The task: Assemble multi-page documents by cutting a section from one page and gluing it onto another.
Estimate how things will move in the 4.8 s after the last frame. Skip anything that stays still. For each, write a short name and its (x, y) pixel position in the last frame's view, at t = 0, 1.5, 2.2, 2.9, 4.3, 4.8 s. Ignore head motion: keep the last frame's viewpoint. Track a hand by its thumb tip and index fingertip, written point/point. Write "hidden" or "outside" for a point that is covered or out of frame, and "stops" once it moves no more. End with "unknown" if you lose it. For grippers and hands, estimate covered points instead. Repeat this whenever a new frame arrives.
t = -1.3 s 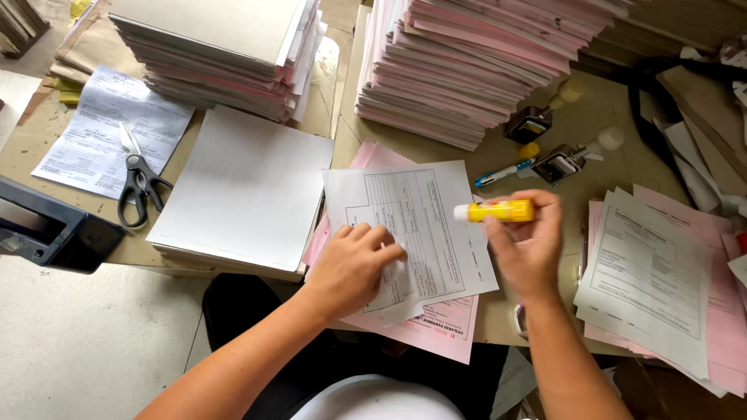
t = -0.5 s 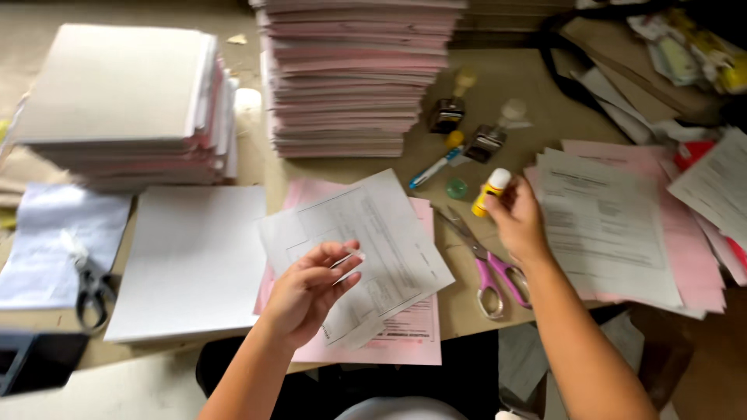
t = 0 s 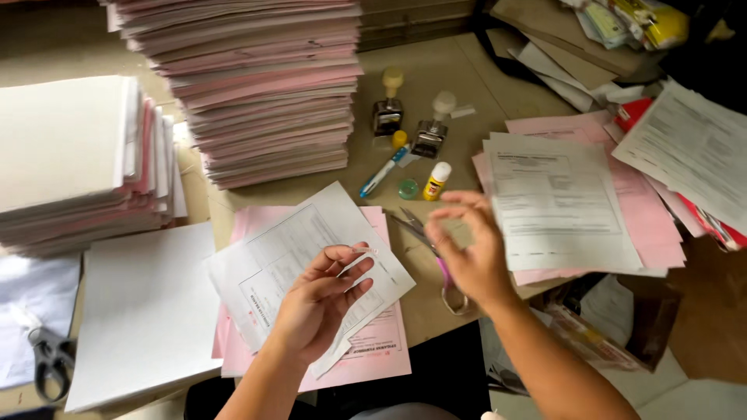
small white paper slip: (363, 247) hidden (578, 139) (517, 133) stops
white printed form: (560, 204) (563, 204) (566, 229) (545, 231) stops
left hand: (351, 283)/(352, 258) (514, 257)/(516, 260) (552, 286)/(570, 293) (516, 129)/(500, 111) (513, 142)/(495, 117) (508, 144)/(494, 118)
right hand: (431, 225)/(435, 219) (587, 272)/(602, 220) (583, 153)/(584, 149) (534, 118)/(520, 144) (523, 134)/(527, 145) (524, 146)/(529, 144)

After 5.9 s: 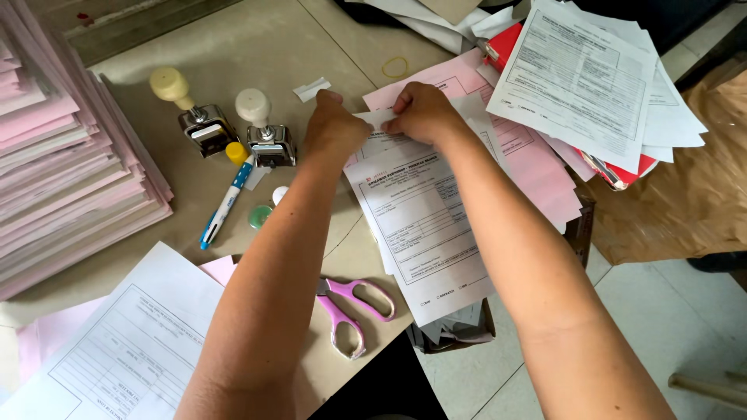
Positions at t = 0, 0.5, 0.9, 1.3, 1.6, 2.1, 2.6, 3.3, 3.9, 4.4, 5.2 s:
white form with cut corner: (135, 350) (135, 350) (135, 350) (159, 396) outside (145, 393) (158, 374) (149, 387) (134, 410) (326, 357) (493, 301)
left hand: (363, 130)/(338, 103) (349, 109)/(338, 60) (39, 413)/(39, 379) outside outside outside outside outside outside outside (306, 405)/(305, 390)
right hand: (388, 126)/(396, 114) (413, 100)/(419, 92) (372, 287)/(366, 268) (288, 353)/(239, 368) (300, 348)/(244, 370) (289, 354)/(247, 376) (296, 342)/(262, 355) (288, 334)/(260, 356) (270, 356)/(228, 380) (434, 266)/(413, 256) (513, 323)/(511, 324)

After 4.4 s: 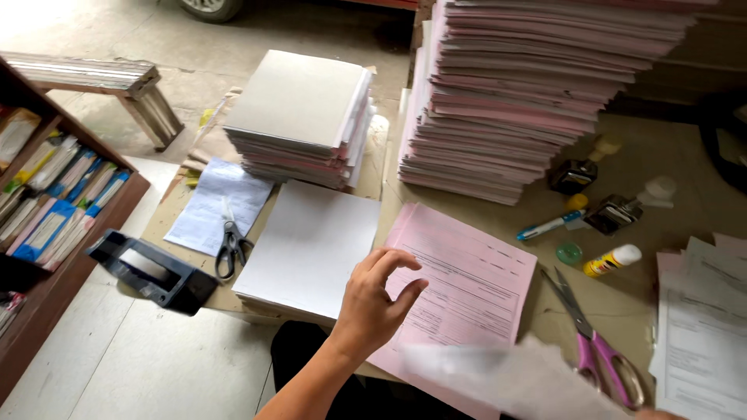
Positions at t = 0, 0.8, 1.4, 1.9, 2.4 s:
white form with cut corner: (514, 379) outside outside hidden hidden
white printed form: (706, 356) (706, 356) (706, 356) outside outside
left hand: (424, 281)/(416, 270) (575, 385)/(581, 375) (526, 364)/(531, 353) (471, 405)/(495, 364) (431, 371)/(447, 340)
right hand: (678, 405)/(657, 379) outside outside outside outside

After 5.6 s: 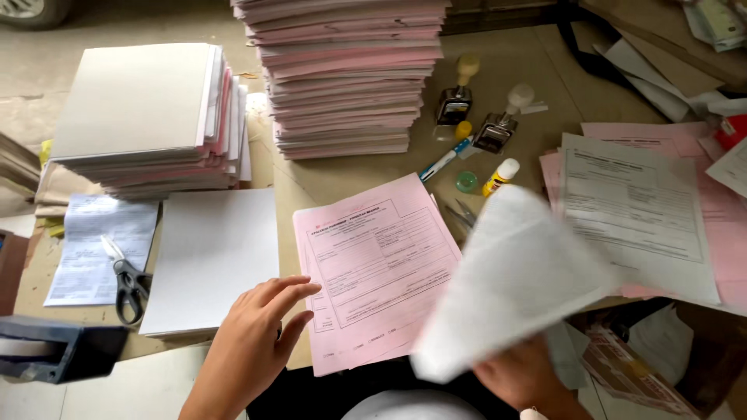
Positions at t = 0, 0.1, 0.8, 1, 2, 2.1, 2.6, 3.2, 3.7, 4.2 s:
white printed form: (511, 280) (423, 277) (380, 254) (381, 237) hidden hidden hidden hidden hidden (366, 262)
white printed form: (636, 216) (636, 216) (636, 216) (636, 216) (636, 216) (636, 216) (635, 216) (524, 268) (383, 269) hidden
set of pink and white forms: (376, 271) (376, 271) (376, 271) (398, 287) (426, 255) (425, 260) (378, 266) stops
left hand: (309, 316)/(317, 292) (300, 323)/(308, 298) (379, 339)/(397, 307) (355, 323)/(392, 276) (297, 272)/(286, 235) (274, 260)/(275, 228) (211, 262)/(221, 231) (186, 262)/(198, 233) (221, 304)/(256, 276) (364, 344)/(376, 330)
right hand: (499, 348)/(489, 323) (432, 341)/(419, 335) (427, 323)/(414, 316) (472, 289)/(483, 256) (635, 299)/(644, 261) (640, 301)/(641, 283) (656, 294)/(654, 297) (473, 323)/(462, 305) (403, 342)/(397, 342) (437, 322)/(428, 309)

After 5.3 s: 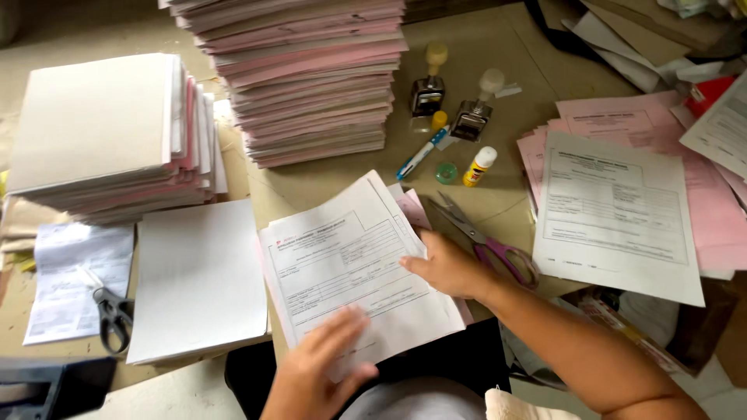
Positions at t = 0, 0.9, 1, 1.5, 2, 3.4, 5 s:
white printed form: (353, 271) (339, 218) (339, 227) (323, 230) (276, 256) outside hidden
set of pink and white forms: (360, 278) (339, 224) (340, 233) (324, 234) (270, 262) outside hidden
left hand: (367, 364)/(351, 318) (293, 257)/(279, 235) (289, 263)/(271, 235) (283, 244)/(278, 231) (322, 302)/(304, 262) outside unknown
right hand: (400, 261)/(392, 248) (392, 221)/(392, 187) (395, 227)/(394, 190) (365, 210)/(393, 163) (390, 265)/(363, 230) unknown

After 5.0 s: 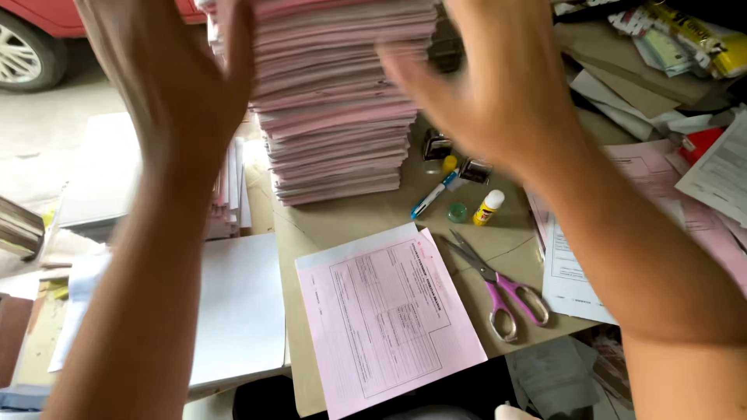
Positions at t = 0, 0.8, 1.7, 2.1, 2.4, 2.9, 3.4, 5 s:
set of forms with pink top sheet: (388, 315) (398, 320) (394, 313) (389, 317) (388, 314) (341, 308) (397, 332) outside
right hand: (383, 55)/(402, 8) (456, 290)/(464, 299) (431, 282)/(433, 240) (438, 296)/(439, 257) (426, 295)/(431, 246) (382, 373)/(367, 342) (449, 302)/(434, 242) outside

